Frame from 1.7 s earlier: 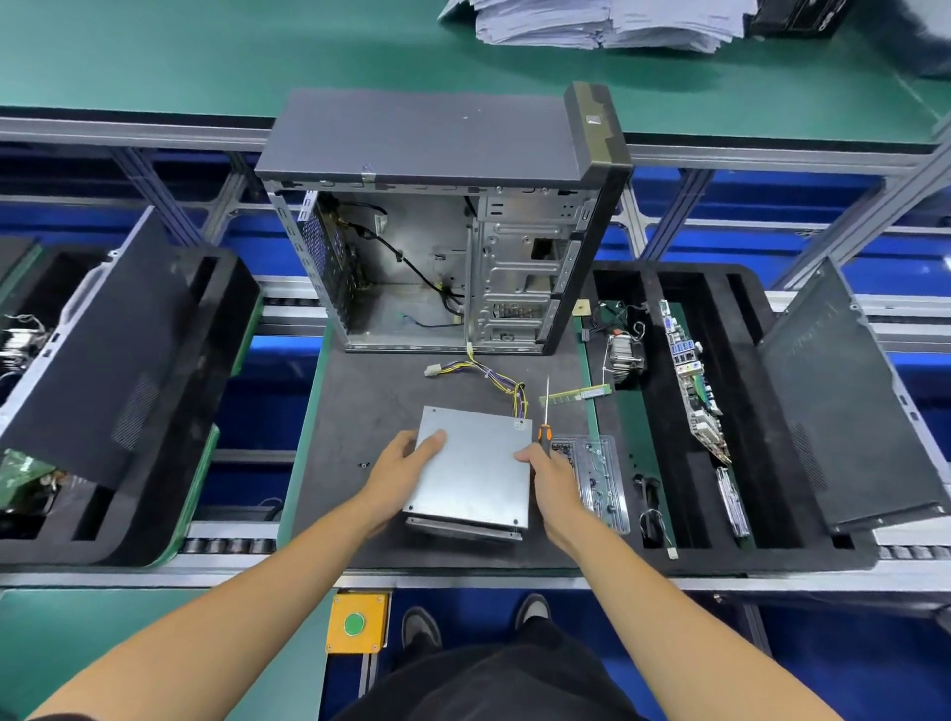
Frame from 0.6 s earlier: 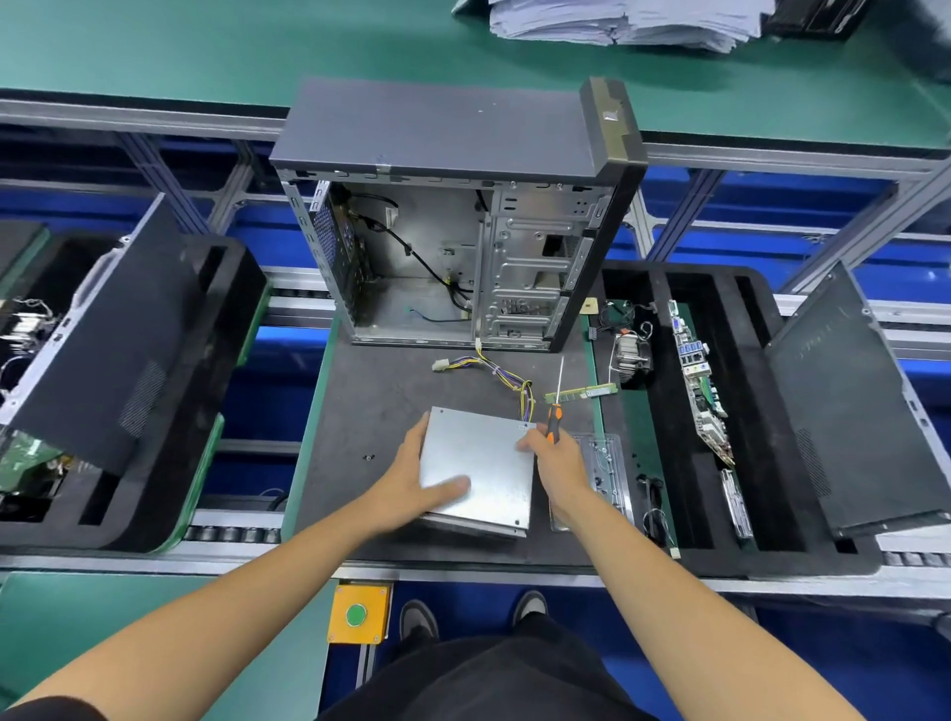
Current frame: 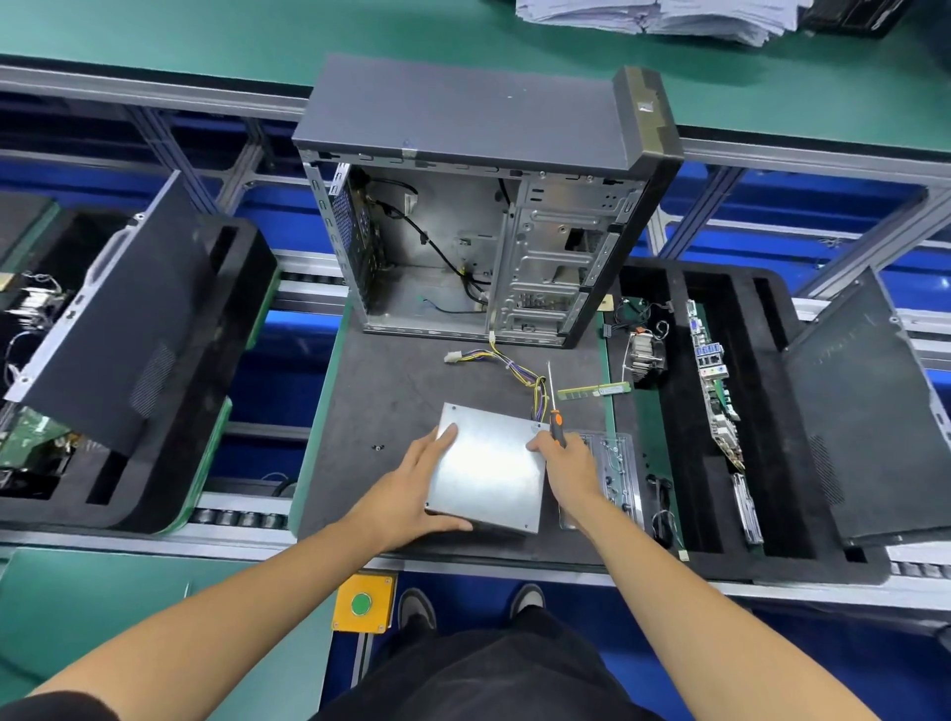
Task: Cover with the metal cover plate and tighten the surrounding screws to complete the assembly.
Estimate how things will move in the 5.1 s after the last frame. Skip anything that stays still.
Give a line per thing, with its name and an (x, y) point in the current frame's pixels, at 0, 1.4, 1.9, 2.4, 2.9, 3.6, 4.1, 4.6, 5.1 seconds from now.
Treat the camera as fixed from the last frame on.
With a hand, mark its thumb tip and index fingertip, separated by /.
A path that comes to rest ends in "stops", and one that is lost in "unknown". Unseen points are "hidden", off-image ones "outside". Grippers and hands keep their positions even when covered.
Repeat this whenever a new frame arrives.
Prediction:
silver power supply with metal cover plate: (487, 468) (491, 456) (490, 458) (488, 455) (491, 448) (491, 447) (498, 450) (498, 449) (489, 454)
orange and black screwdriver: (557, 418) (561, 417) (560, 377) (543, 360) stops
left hand: (473, 526)/(454, 425) (488, 518)/(521, 427) (491, 516)/(539, 429) (493, 506)/(541, 440) (495, 500)/(548, 436) (498, 498)/(551, 432) (505, 501)/(557, 435) (506, 503)/(556, 433) (496, 511)/(545, 434)
right hand: (535, 439)/(531, 450) (524, 455)/(530, 451) (538, 407)/(545, 413) (540, 393)/(542, 397) (535, 394)/(537, 392) (535, 393)/(543, 392) (535, 394)/(541, 391) (537, 396)/(547, 391) (536, 396)/(538, 391)

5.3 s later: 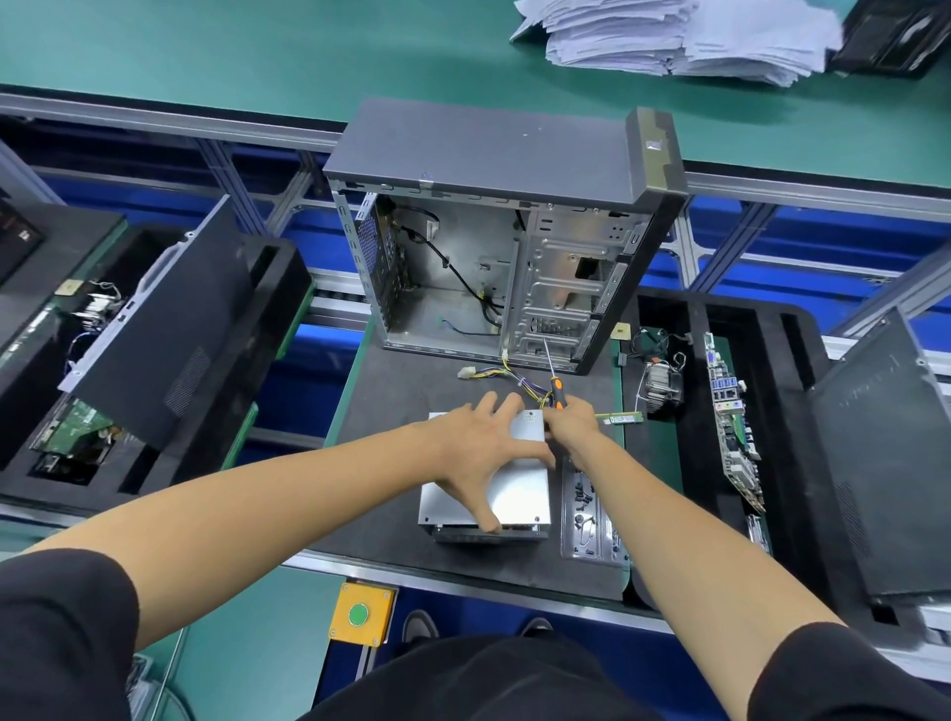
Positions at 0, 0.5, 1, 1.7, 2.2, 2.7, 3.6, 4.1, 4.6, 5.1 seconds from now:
silver power supply with metal cover plate: (493, 473) (492, 475) (500, 479) (496, 486) (502, 476) (507, 458) (508, 458) (507, 460) (502, 447) (500, 448)
orange and black screwdriver: (556, 384) (557, 382) (549, 381) (547, 385) (547, 389) (570, 419) (573, 421) (572, 417) (576, 409) (554, 397)
left hand: (494, 530)/(548, 459) (500, 536)/(551, 457) (505, 534)/(557, 464) (508, 541)/(558, 466) (498, 529)/(560, 461) (486, 444)/(454, 444) (509, 451)/(459, 439) (510, 454)/(459, 444) (490, 428)/(452, 438) (416, 430)/(409, 421)
right hand: (543, 420)/(547, 415) (547, 419)/(549, 417) (549, 397)/(537, 411) (538, 406)/(534, 424) (546, 418)/(544, 431) (533, 444)/(544, 457) (532, 450)/(548, 456) (532, 447)/(557, 443) (526, 443)/(553, 445) (549, 422)/(553, 435)

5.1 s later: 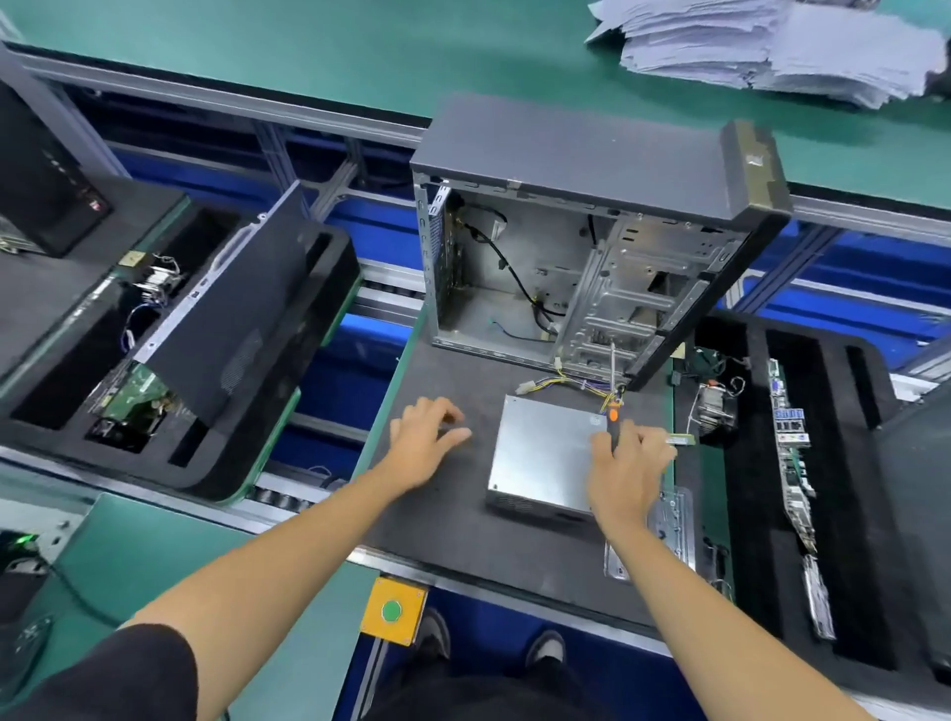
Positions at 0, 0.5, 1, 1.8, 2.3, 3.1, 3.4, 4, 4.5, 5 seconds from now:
orange and black screwdriver: (614, 412) (521, 415) (527, 413) (547, 375) (564, 367) (548, 353) (543, 349) (528, 355) (521, 353) (518, 358)
small screw: hidden hidden (432, 455) (496, 380) (508, 378) (524, 394) (521, 392) (519, 397) (517, 398) hidden
left hand: (466, 430)/(459, 421) (430, 457)/(429, 455) (442, 458)/(439, 458) (489, 382)/(486, 379) (506, 383)/(498, 379) (519, 401)/(520, 391) (522, 398)/(521, 387) (523, 403)/(515, 392) (521, 399)/(513, 391) (519, 405)/(521, 395)
right hand: (606, 437)/(609, 450) (540, 434)/(541, 419) (546, 433)/(543, 431) (571, 380)/(574, 372) (590, 371)/(589, 358) (562, 345)/(565, 342) (553, 341)/(557, 340) (530, 353)/(537, 350) (534, 346)/(513, 336) (526, 351)/(511, 347)

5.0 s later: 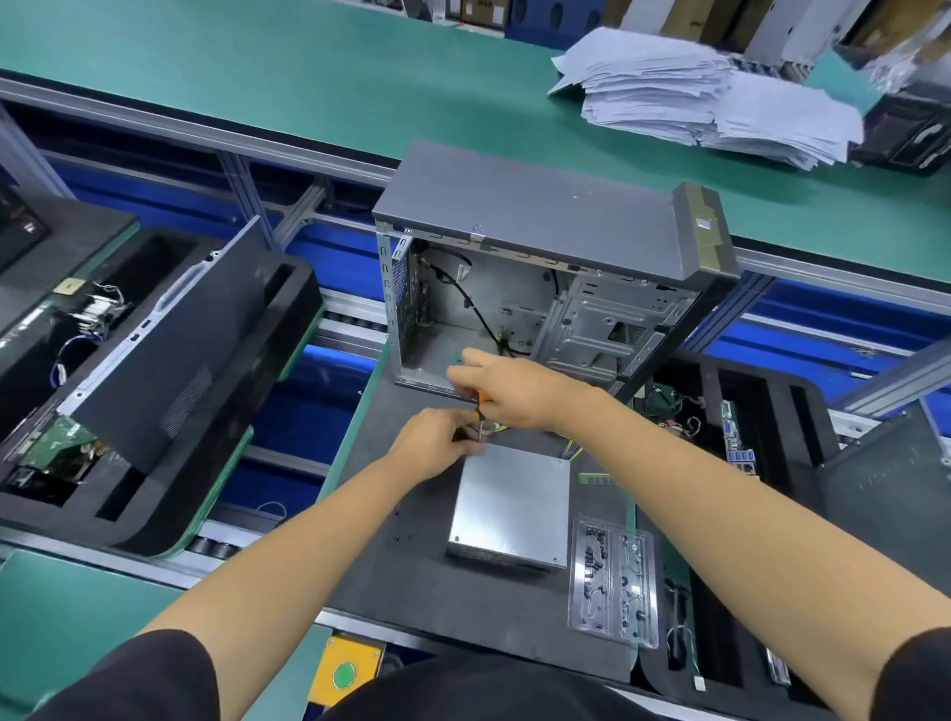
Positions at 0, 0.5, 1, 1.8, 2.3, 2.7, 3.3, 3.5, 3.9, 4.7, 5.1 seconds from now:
left hand: (483, 451)/(484, 441) (485, 443)/(482, 441) (503, 432)/(488, 429) (500, 437)/(487, 414) (513, 433)/(496, 405) (507, 429)/(489, 408) (482, 427)/(491, 399) (495, 433)/(493, 389) (485, 420)/(488, 412) (486, 429)/(485, 419) (488, 425)/(482, 419)
right hand: (489, 400)/(474, 397) (487, 394)/(487, 381) (480, 395)/(488, 382) (490, 398)/(480, 388) (489, 390)/(494, 384) (485, 395)/(487, 381) (495, 392)/(462, 376) (486, 389)/(477, 380) (487, 406)/(465, 388) (482, 401)/(470, 390) (480, 401)/(479, 381)

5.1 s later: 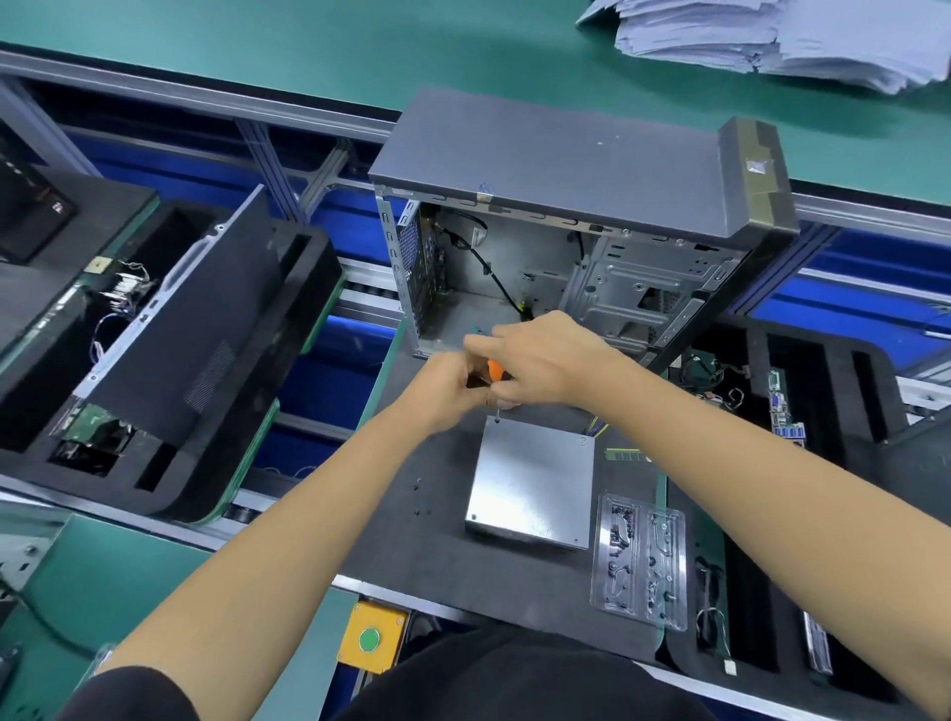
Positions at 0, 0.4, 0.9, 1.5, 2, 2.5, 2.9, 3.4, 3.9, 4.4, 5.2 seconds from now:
orange and black screwdriver: (496, 375) (502, 377) (503, 391) (557, 426) (626, 414) (638, 410) (628, 388) (630, 380) (626, 423) (610, 484) (602, 516)
small screw: hidden hidden (416, 483) (497, 442) (559, 438) (571, 443) (579, 426) (591, 428) (590, 487) (583, 540) (585, 561)
left hand: (504, 402)/(497, 396) (468, 422)/(469, 388) (417, 499)/(408, 484) (485, 436)/(489, 440) (545, 440)/(553, 434) (557, 444)/(568, 442) (576, 433)/(575, 423) (586, 435)/(587, 423) (597, 497)/(589, 480) (590, 549)/(581, 527) (580, 551)/(582, 515)
right hand: (494, 378)/(493, 356) (498, 365)/(508, 360) (507, 382)/(514, 378) (581, 420)/(591, 419) (645, 402)/(659, 403) (652, 395)/(664, 394) (638, 376)/(650, 367) (629, 374)/(639, 363) (622, 419)/(630, 407) (604, 478)/(614, 467) (610, 501)/(601, 496)

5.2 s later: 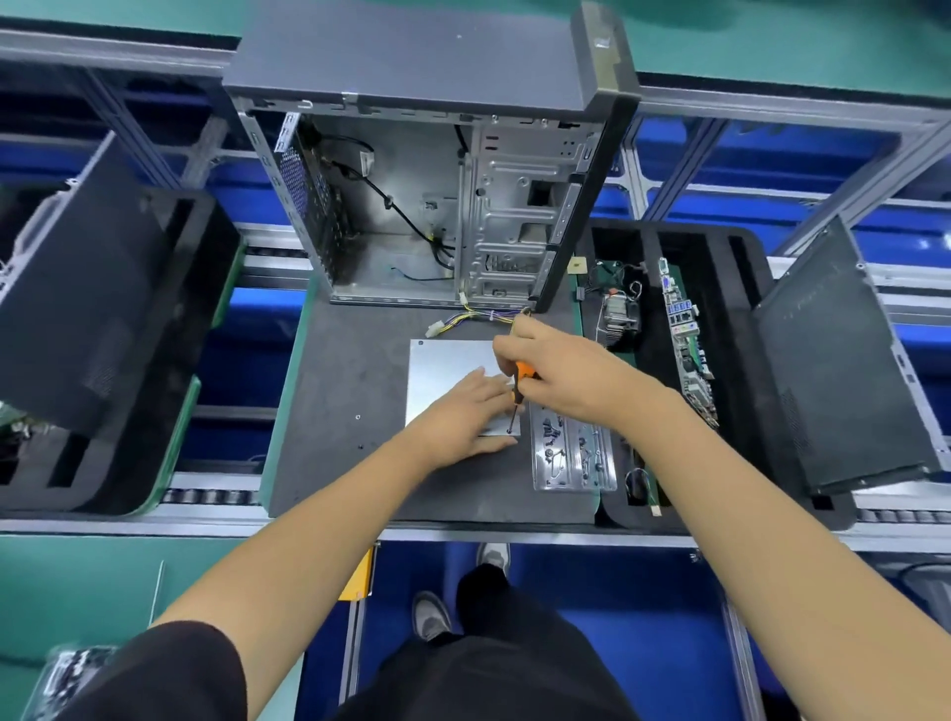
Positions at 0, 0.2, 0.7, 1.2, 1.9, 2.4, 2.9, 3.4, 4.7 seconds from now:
orange and black screwdriver: (519, 391) (517, 399) (509, 396) (511, 407) (507, 408) (507, 420) (509, 406) (504, 397) (515, 396)
right hand: (524, 378)/(515, 373) (518, 379)/(524, 373) (510, 389)/(505, 381) (516, 387)/(498, 383) (515, 385)/(495, 383) (497, 386)/(491, 375) (514, 391)/(495, 384) (513, 386)/(494, 382) (506, 391)/(518, 375)

